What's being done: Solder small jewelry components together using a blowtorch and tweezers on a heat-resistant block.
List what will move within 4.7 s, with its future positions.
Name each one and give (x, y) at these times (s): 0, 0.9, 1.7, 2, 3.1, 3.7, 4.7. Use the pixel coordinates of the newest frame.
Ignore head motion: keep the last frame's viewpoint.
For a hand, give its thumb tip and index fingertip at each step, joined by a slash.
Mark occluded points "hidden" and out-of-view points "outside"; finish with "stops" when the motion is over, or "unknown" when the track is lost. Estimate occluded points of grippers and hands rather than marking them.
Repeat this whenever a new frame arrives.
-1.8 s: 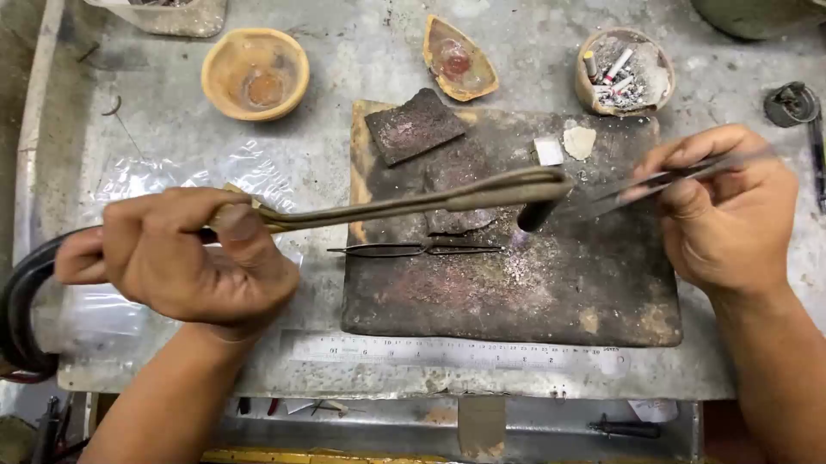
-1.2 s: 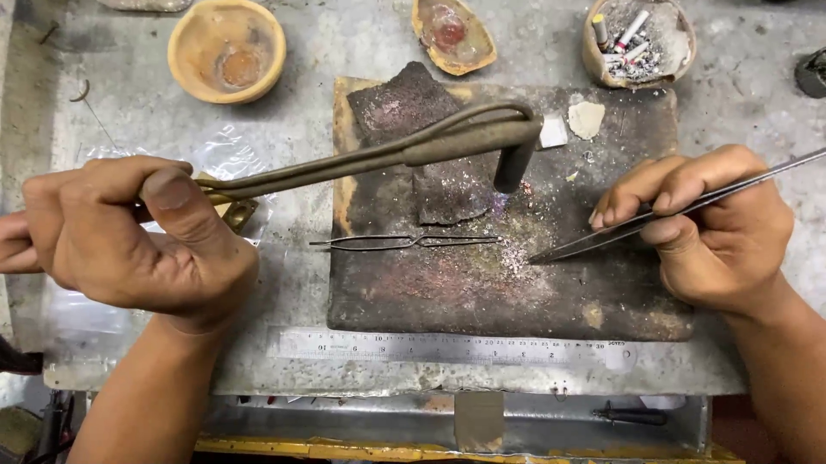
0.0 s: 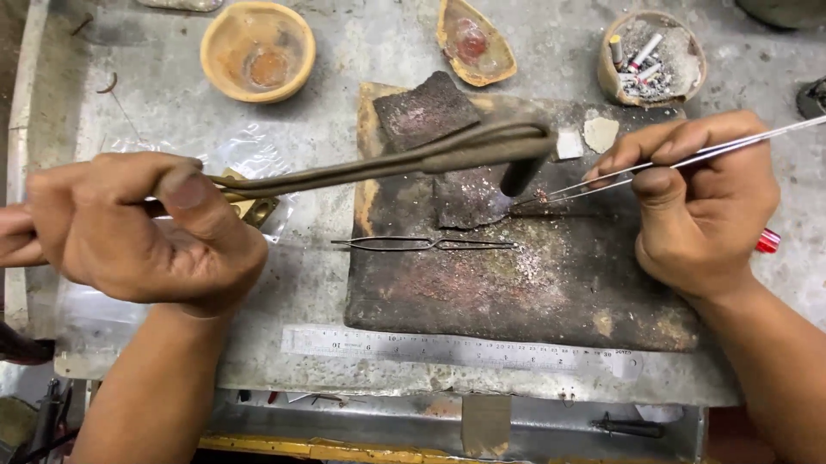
brass blowtorch: (303, 179) (317, 201) (319, 207) (316, 219) (316, 212) (313, 213) (309, 215)
long steel tweezers: (678, 160) (652, 142) (660, 139) (658, 138) (656, 140) (645, 144) (638, 146)
left hand: (171, 172)/(182, 182) (199, 206)/(206, 192) (207, 212)/(209, 199) (199, 229)/(193, 201) (193, 216)/(195, 198) (182, 218)/(171, 188) (180, 225)/(178, 197)
right hand: (651, 172)/(678, 149) (638, 151)/(654, 130) (638, 149)/(653, 130) (636, 150)/(651, 131) (635, 149)/(649, 133) stops

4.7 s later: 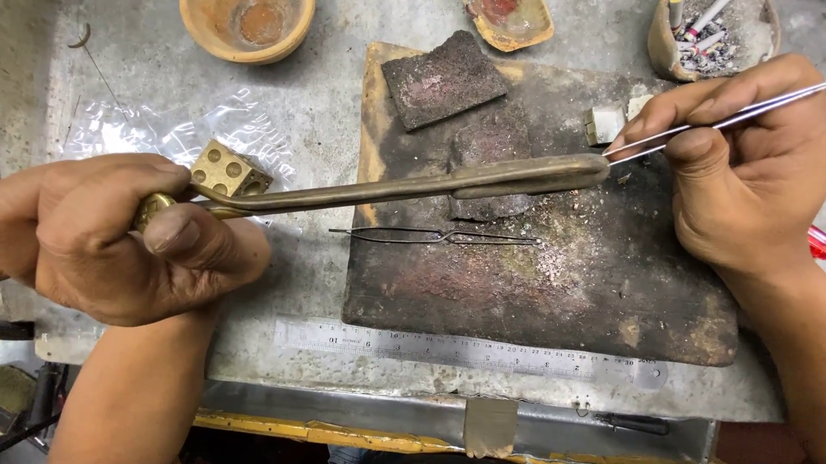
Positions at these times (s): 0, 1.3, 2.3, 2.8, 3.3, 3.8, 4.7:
brass blowtorch: (310, 198) (304, 201) (306, 210) (313, 232) (299, 218) (315, 232) (318, 227)
long steel tweezers: (697, 130) (697, 129) (690, 128) (676, 133) (677, 132) (702, 142) (713, 133)
left hand: (156, 210)/(157, 173) (152, 210)/(156, 173) (155, 217)/(152, 185) (178, 240)/(157, 200) (154, 223)/(145, 189) (154, 251)/(150, 218) (188, 253)/(182, 204)
right hand: (687, 136)/(717, 111) (682, 136)/(712, 112) (679, 133)/(704, 111) (676, 129)/(700, 108) (680, 134)/(704, 108) (717, 142)/(730, 123) (700, 145)/(723, 113)

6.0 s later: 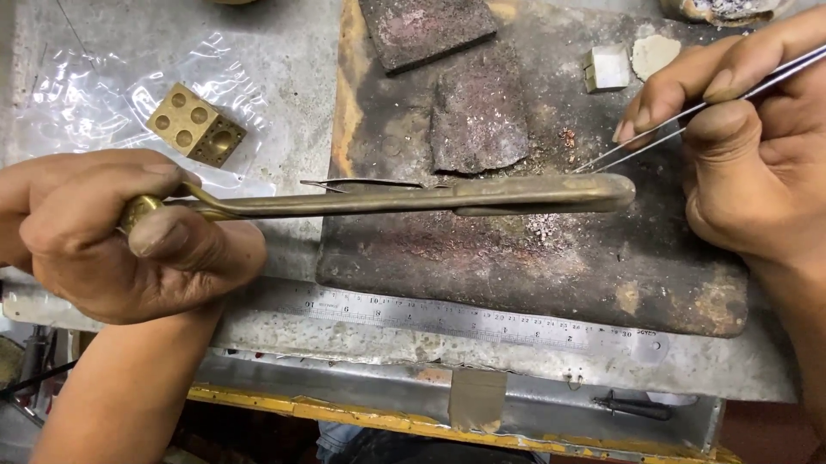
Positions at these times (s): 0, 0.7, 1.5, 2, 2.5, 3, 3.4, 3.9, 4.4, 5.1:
left hand: (158, 219)/(164, 174) (156, 223)/(163, 172) (164, 227)/(161, 185) (166, 228)/(158, 181) (166, 230)/(153, 185) (169, 225)/(153, 187) (173, 218)/(157, 182) (173, 213)/(155, 174) (173, 222)/(162, 186) (182, 218)/(164, 175)

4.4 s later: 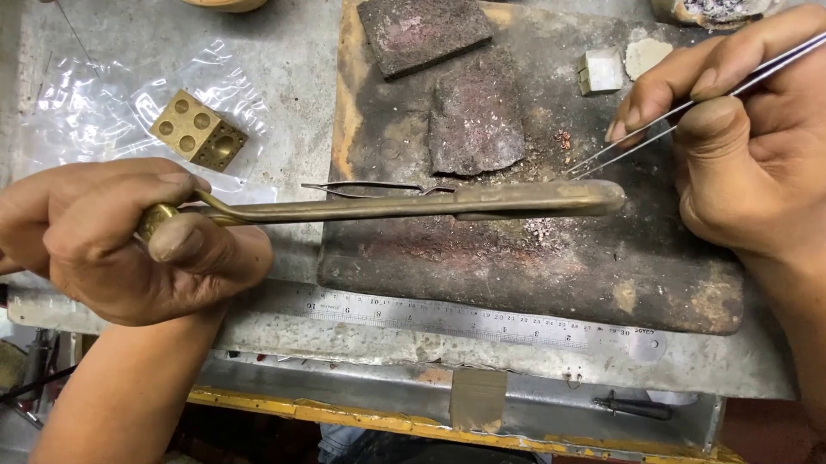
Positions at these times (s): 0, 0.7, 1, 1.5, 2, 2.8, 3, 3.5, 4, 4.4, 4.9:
brass blowtorch: (319, 210) (316, 199) (314, 190) (319, 197) (307, 161) (349, 227) stops
long steel tweezers: (690, 108) (688, 110) (690, 109) (699, 105) (745, 95) (718, 141) stops
left hand: (174, 218)/(163, 184) (182, 214)/(165, 174) (179, 202)/(163, 164) (191, 204)/(175, 168) (182, 178)/(192, 154) (243, 225)/(232, 194) (235, 235)/(231, 204) (222, 229)/(227, 198) (233, 232)/(233, 197) (236, 229)/(233, 193) (238, 234)/(231, 202)
right hand: (708, 113)/(724, 78) (705, 111)/(723, 79) (708, 110)/(724, 75) (723, 101)/(736, 75) (799, 62)/(772, 68) (684, 148)/(706, 140) stops

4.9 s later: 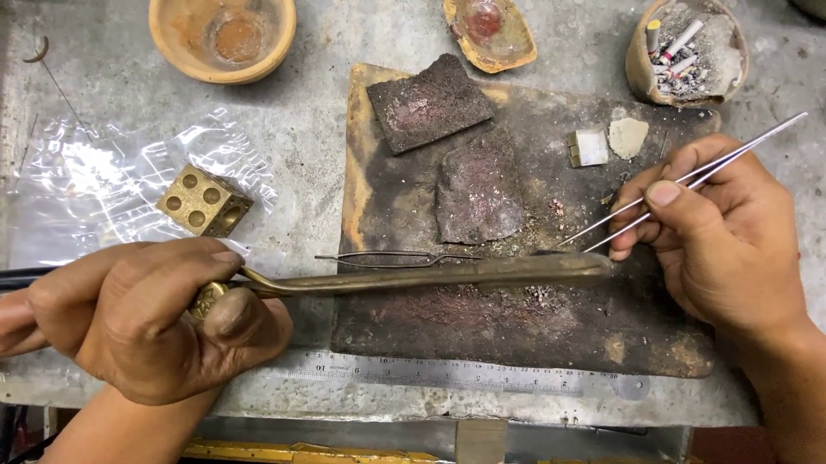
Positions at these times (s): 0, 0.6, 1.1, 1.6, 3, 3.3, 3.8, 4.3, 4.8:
brass blowtorch: (341, 284) outside outside outside hidden hidden hidden hidden hidden
long steel tweezers: (680, 184) (678, 169) (669, 134) (686, 150) (694, 127) (692, 132) (690, 133) (686, 136) (684, 140)
left hand: (230, 296)/(218, 257) outside outside (389, 218)/(356, 208) (358, 239)/(333, 232) stops
right hand: (651, 192)/(669, 181) (659, 163)/(673, 158) (634, 137)/(644, 133) (660, 158)/(662, 150) (687, 118)/(693, 118) (691, 119)/(694, 120) (692, 119)/(696, 120) (691, 120)/(695, 120) (687, 129)/(697, 125)

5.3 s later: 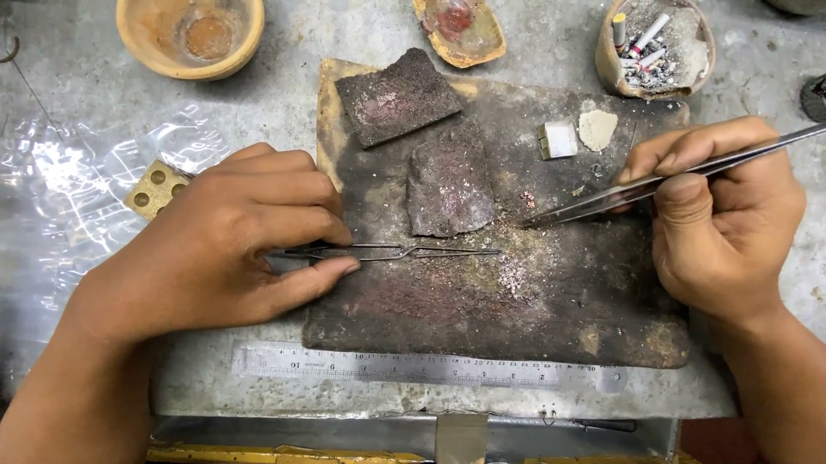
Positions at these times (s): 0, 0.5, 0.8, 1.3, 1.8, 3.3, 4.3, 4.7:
long steel tweezers: (678, 177) (675, 174) (676, 187) (667, 204) (661, 202) (659, 182) stops
left hand: (357, 262)/(332, 255) (359, 261)/(332, 253) (359, 263)/(341, 249) (364, 258)/(338, 254) (365, 255)/(335, 253) (366, 252)/(335, 253) (367, 252)/(336, 250) (364, 258)/(347, 245)
right hand: (679, 172)/(685, 163) (669, 163)/(676, 158) (681, 189)/(686, 173) (655, 211)/(668, 190) (661, 209)/(670, 185) (643, 181)/(653, 176) (643, 186)/(651, 177) (647, 186)/(655, 177)

